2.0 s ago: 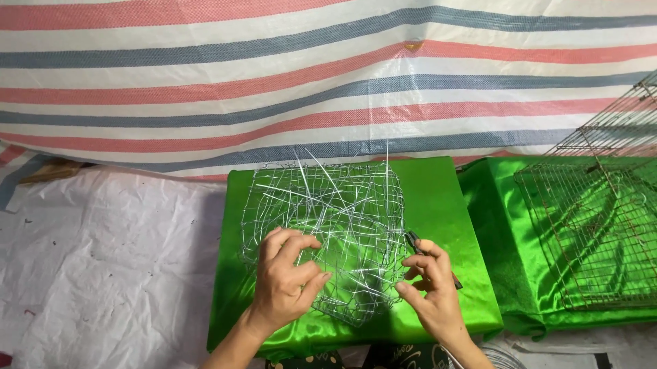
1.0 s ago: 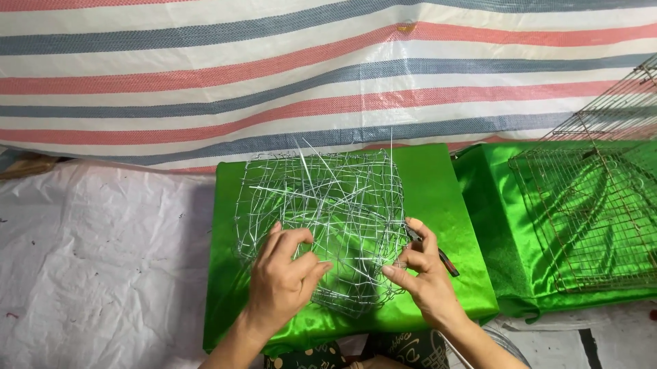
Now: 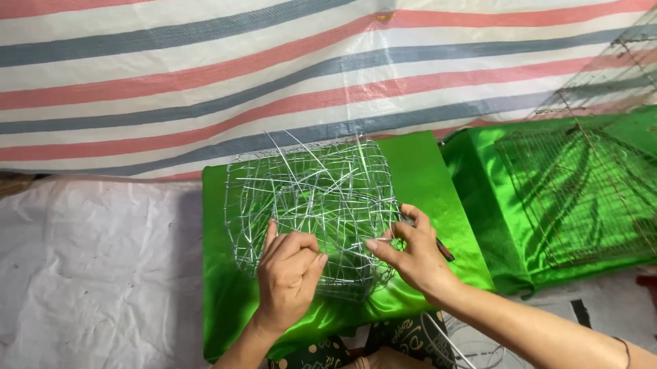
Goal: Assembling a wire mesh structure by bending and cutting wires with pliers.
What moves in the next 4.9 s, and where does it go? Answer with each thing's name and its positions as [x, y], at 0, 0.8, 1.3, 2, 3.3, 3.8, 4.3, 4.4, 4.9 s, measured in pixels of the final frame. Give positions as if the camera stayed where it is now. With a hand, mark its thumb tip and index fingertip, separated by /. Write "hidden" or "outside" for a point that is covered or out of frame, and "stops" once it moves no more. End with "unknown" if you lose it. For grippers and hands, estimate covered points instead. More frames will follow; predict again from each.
silver wire mesh cage: [311, 215] [308, 222] [327, 216] [330, 208] [329, 212] [332, 208] [326, 213] stops
left hand: [325, 254]/[316, 269] [320, 253]/[319, 264] [340, 245]/[331, 248] [336, 238]/[332, 245] [326, 244]/[319, 240] [316, 235]/[329, 223] [319, 233]/[318, 221] [321, 234]/[318, 221] [310, 259]/[324, 235]
right hand: [371, 243]/[383, 247] [424, 223]/[423, 224] [398, 240]/[392, 237] [379, 231]/[389, 231] [400, 247]/[398, 239] [350, 277]/[360, 262] [383, 241]/[384, 228] [391, 241]/[392, 229] [360, 229]/[357, 229]

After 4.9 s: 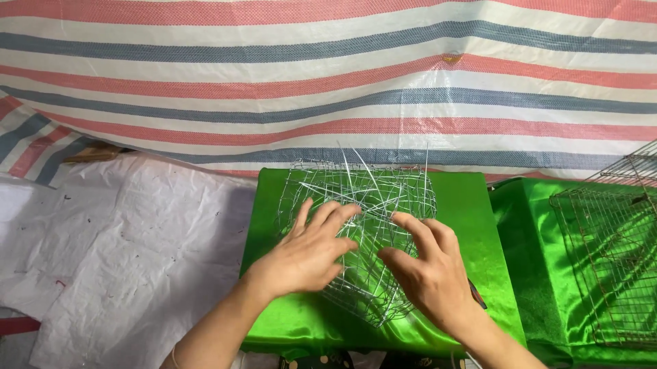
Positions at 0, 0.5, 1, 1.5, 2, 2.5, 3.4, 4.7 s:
left hand: [337, 272]/[354, 253] [354, 244]/[352, 243] [344, 250]/[360, 226] [357, 231]/[355, 238] [347, 241]/[354, 239] [349, 234]/[353, 233] [351, 231]/[352, 234] [356, 259]/[356, 237]
right hand: [388, 254]/[386, 254] [378, 265]/[379, 250] [380, 266]/[378, 247] [383, 271]/[373, 247] [380, 267]/[370, 248] [379, 264]/[372, 245] [379, 264]/[365, 242] [358, 251]/[375, 255]

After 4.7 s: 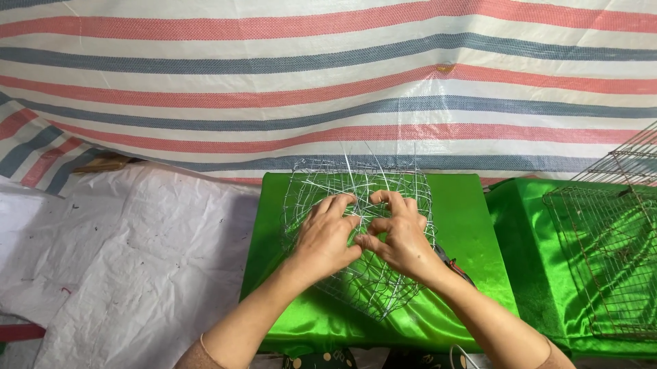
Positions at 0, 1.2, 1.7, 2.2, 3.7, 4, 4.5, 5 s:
silver wire mesh cage: [359, 238] [361, 233] [361, 233] [362, 232] [364, 226] [382, 230] [380, 239] [379, 237]
left hand: [355, 246]/[355, 226] [349, 237]/[355, 226] [342, 236]/[353, 231] [344, 230]/[353, 230] [319, 240]/[268, 213] [326, 202]/[298, 167] [345, 237]/[299, 185] [333, 238]/[311, 188]
right hand: [357, 239]/[373, 244] [396, 234]/[387, 227] [389, 248]/[395, 254] [385, 248]/[382, 236] [450, 207]/[442, 190] [440, 293]/[470, 256] [412, 323]/[423, 310] [368, 310]/[373, 298]

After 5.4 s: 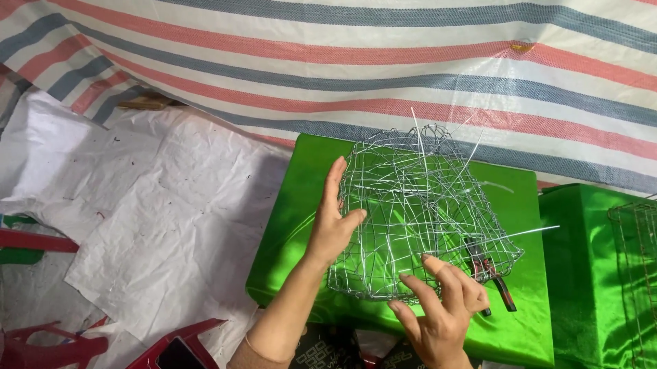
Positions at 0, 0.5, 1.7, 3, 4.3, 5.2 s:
silver wire mesh cage: [419, 218] [424, 221] [426, 232] [430, 223] [425, 229] [431, 237]
left hand: [362, 211]/[337, 158] [379, 251]/[401, 244] [388, 253]/[381, 246] [401, 296]/[381, 287] [407, 309]/[387, 285] [369, 301]/[359, 277]
right hand: [389, 303]/[403, 278] [382, 283]/[400, 287] [392, 273]/[398, 293] [391, 288]/[416, 294] [419, 297]/[428, 282] [472, 288]/[488, 290]

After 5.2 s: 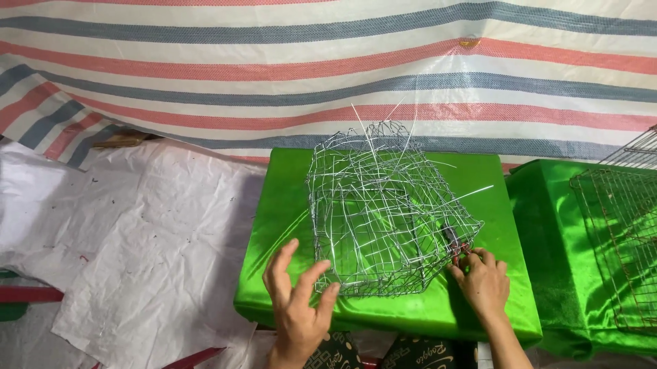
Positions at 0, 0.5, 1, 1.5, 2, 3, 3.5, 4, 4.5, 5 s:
silver wire mesh cage: [385, 213] [381, 209] [380, 207] [371, 205] [369, 200] [380, 208] [377, 208] [383, 211] [383, 215] [386, 186]
red-handled pliers: [460, 250] [504, 259] [447, 273] [419, 261] [418, 257] [409, 271] [434, 272] [500, 281] [488, 218] [518, 218]
left hand: [335, 282]/[325, 262] [387, 280]/[370, 263] [380, 291]/[364, 280] [386, 290]/[368, 279] [385, 290]/[368, 279] [347, 275]/[346, 272] [347, 273]/[345, 258] [285, 250]/[255, 221] [308, 252]/[303, 228] [295, 257]/[286, 223]
right hand: [449, 266]/[464, 266] [513, 272]/[515, 274] [468, 291]/[474, 279] [448, 263]/[445, 251] [437, 257]/[440, 242] [415, 270]/[434, 266] [466, 274]/[461, 270] [480, 303]/[470, 277] [475, 228]/[463, 214] [498, 234]/[484, 200]

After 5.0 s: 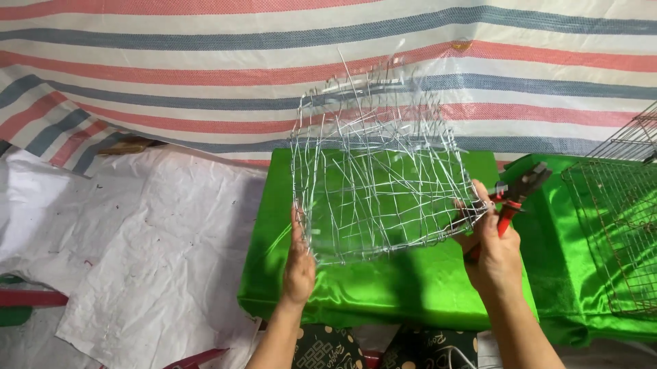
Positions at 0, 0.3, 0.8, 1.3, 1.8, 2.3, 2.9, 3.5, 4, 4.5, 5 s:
silver wire mesh cage: [382, 169] [385, 175] [383, 175] [385, 160] [380, 158] [382, 157] [382, 185] [400, 209] [381, 205] [393, 188] [389, 168]
red-handled pliers: [507, 200] [491, 216] [492, 224] [492, 202] [490, 200] [479, 259] [424, 316] [414, 342] [409, 339] [406, 319] [404, 302]
left hand: [299, 241]/[289, 211] [323, 240]/[314, 209] [320, 248]/[310, 226] [326, 231]/[317, 214] [375, 254]/[359, 232] [361, 243]/[356, 234] [363, 275]/[358, 281] [367, 312]/[366, 301] [367, 309]/[358, 293] [374, 286]/[367, 260] [358, 253]/[370, 241]
right hand: [488, 214]/[476, 186] [469, 215]/[469, 189] [463, 232]/[459, 232] [467, 208]/[462, 210] [462, 208]/[460, 209] [457, 266]/[454, 251] [419, 340]/[405, 341] outside/[393, 348] outside/[401, 361] [405, 356]/[393, 338] [405, 348]/[393, 335]

